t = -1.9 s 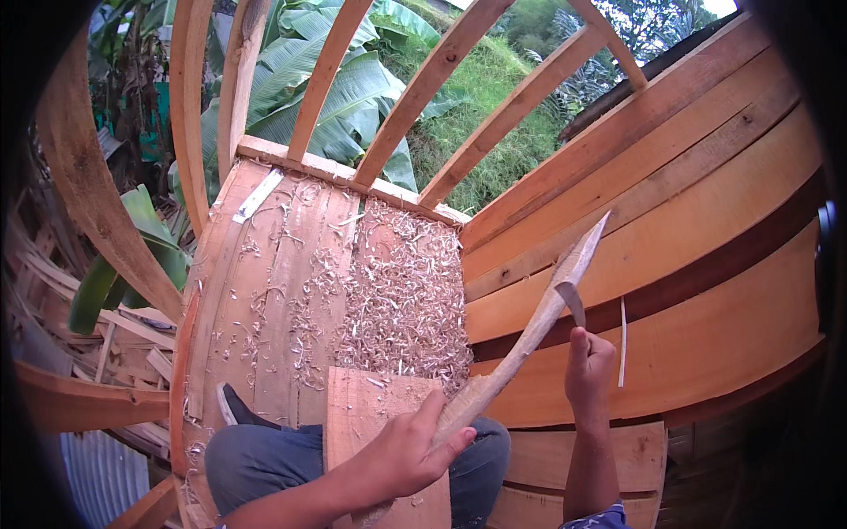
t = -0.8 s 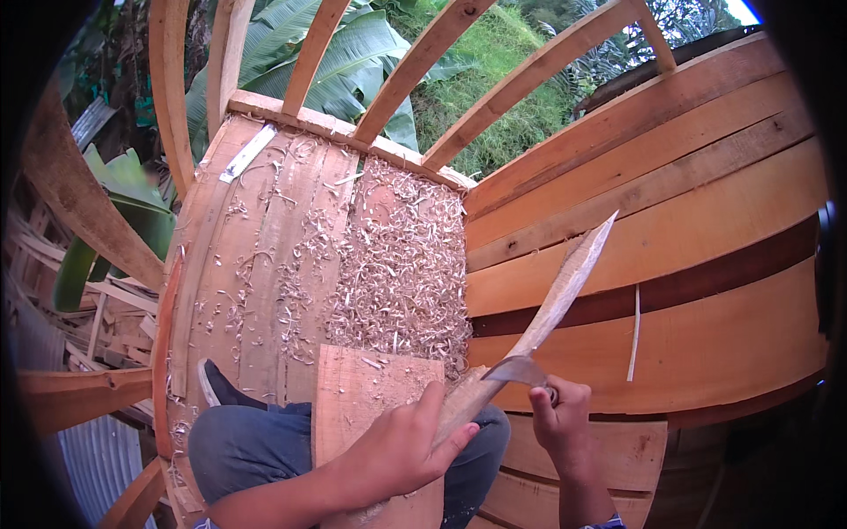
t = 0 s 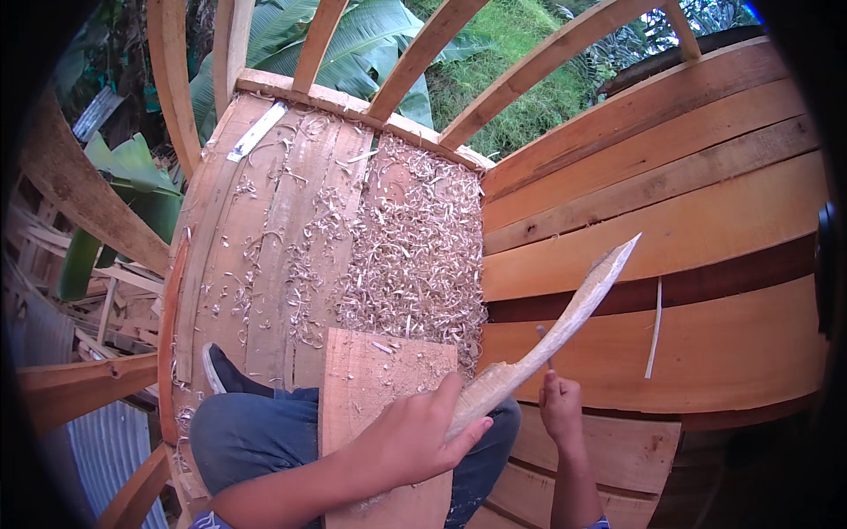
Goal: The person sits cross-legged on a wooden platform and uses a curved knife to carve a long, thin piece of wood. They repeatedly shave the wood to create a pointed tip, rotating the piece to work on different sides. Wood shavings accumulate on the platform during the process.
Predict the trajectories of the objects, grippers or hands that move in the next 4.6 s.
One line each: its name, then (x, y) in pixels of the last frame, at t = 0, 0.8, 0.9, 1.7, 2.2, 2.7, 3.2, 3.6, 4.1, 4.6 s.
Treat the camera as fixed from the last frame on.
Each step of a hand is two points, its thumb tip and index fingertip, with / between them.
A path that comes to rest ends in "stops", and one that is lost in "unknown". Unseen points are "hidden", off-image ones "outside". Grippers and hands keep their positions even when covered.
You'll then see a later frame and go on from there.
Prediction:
long pointed piece of wood: (519, 370) (468, 321) (445, 314) (438, 322) (430, 301) (423, 302) (409, 306) (412, 301) (408, 300) (405, 301)
curved knife with wooden handle: (549, 362) (492, 400) (491, 403) (576, 385) (484, 347) (463, 360) (426, 355) (430, 358) (425, 359) (423, 356)
left hand: (482, 423)/(452, 397) (456, 395)/(445, 359) (442, 378)/(425, 333) (437, 376)/(421, 347) (462, 403)/(438, 377) (444, 401)/(427, 370) (439, 386)/(420, 363) stops
right hand: (543, 372)/(544, 403) (490, 406)/(496, 411) (485, 409)/(496, 418) (550, 407)/(560, 396) (470, 384)/(482, 362) (425, 438)/(473, 376) (591, 403)/(610, 377) (610, 402)/(636, 370) (631, 400)/(650, 377) (638, 396)/(652, 391)

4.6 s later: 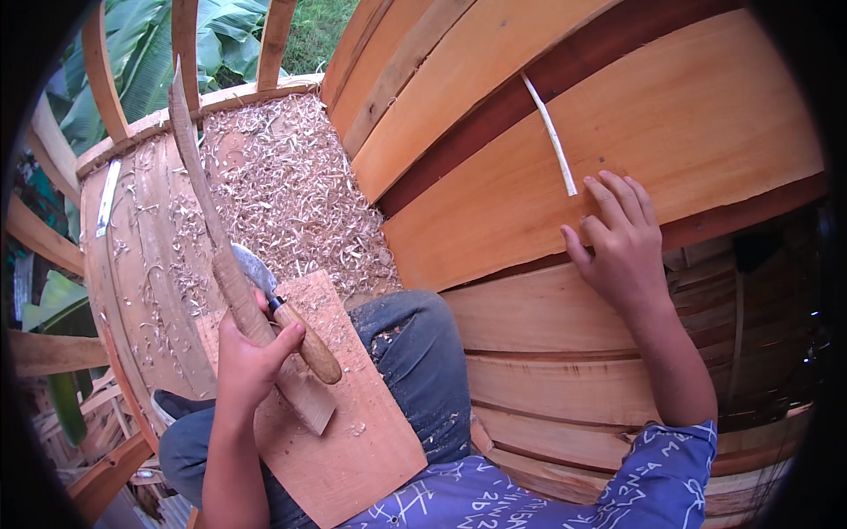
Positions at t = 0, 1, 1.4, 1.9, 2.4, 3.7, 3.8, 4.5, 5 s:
long pointed piece of wood: (224, 259) (232, 257) (230, 256) (234, 255) (234, 259) (254, 247) stops
left hand: (301, 325)/(271, 307) (306, 327)/(273, 308) (307, 327)/(275, 307) (308, 329)/(276, 309) (309, 330)/(276, 310) (319, 330)/(287, 309) stops
right hand: (577, 230)/(594, 218) (576, 238)/(581, 205) (581, 250)/(581, 219) (579, 243)/(578, 207) (577, 231)/(577, 189) (555, 270)/(562, 217) (544, 280)/(550, 220) (540, 269)/(548, 220) (498, 312)/(485, 246)

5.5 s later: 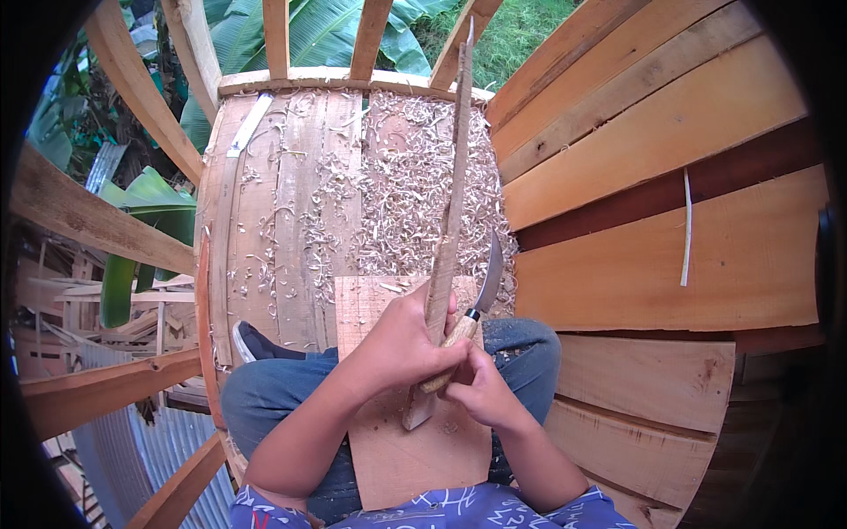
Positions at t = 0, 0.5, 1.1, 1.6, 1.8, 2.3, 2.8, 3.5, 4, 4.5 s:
long pointed piece of wood: (449, 241) (400, 237) (423, 356) (417, 370) (428, 369) (443, 364) (425, 372) (444, 379) (425, 372) (433, 352)
curved knife with wooden handle: (474, 312) (509, 312) (457, 411) (458, 423) (440, 440) (466, 411) (450, 451) (483, 362) (485, 371) (464, 395)
left hand: (468, 344)/(448, 314) (444, 366)/(421, 353) (420, 500)/(397, 465) (416, 517)/(393, 474) (429, 525)/(402, 474) (426, 506)/(398, 488) (434, 519)/(416, 497) (437, 514)/(417, 494) (430, 503)/(406, 483) (417, 481)/(386, 457)
right hand: (434, 386)/(435, 331) (477, 352)/(471, 323) (461, 428)/(472, 410) (471, 448)/(478, 427) (459, 447)/(479, 424) (469, 427)/(508, 409) (468, 442)/(500, 413) (475, 408)/(495, 392) (490, 394)/(514, 385) (476, 404)/(498, 401)

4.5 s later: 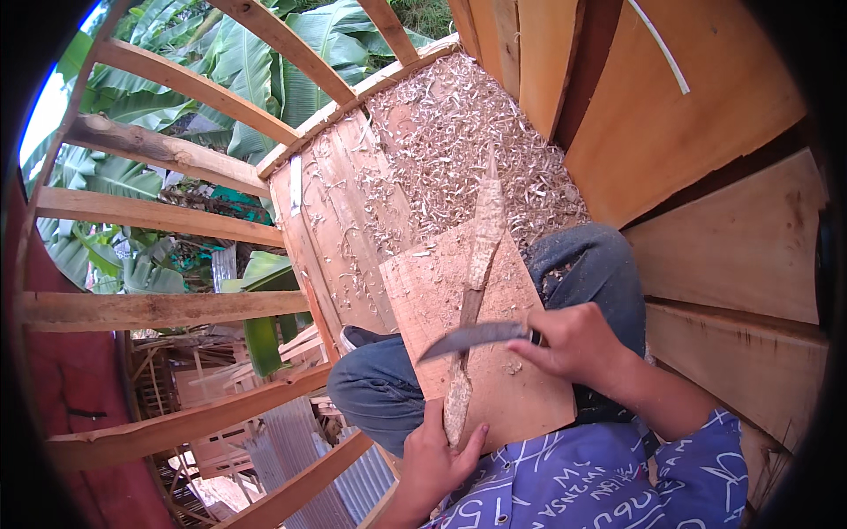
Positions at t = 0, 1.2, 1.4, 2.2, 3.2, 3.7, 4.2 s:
long pointed piece of wood: (474, 298) (484, 303) (485, 298) (473, 285) (465, 289) (499, 302) (587, 328)
curved knife with wooden handle: (500, 332) (486, 347) (490, 319) (496, 298) (474, 366) (501, 344) (586, 228)
left hand: (484, 428)/(451, 407) (483, 417)/(455, 399) (481, 414)/(453, 396) (473, 405)/(447, 388) (468, 430)/(437, 409) (487, 433)/(460, 414) (556, 409)/(536, 384)
right hand: (511, 339)/(549, 329) (529, 363)/(510, 344) (531, 353)/(513, 333) (527, 336)/(514, 319) (524, 365)/(508, 351) (564, 329)/(543, 339) (579, 291)/(578, 272)

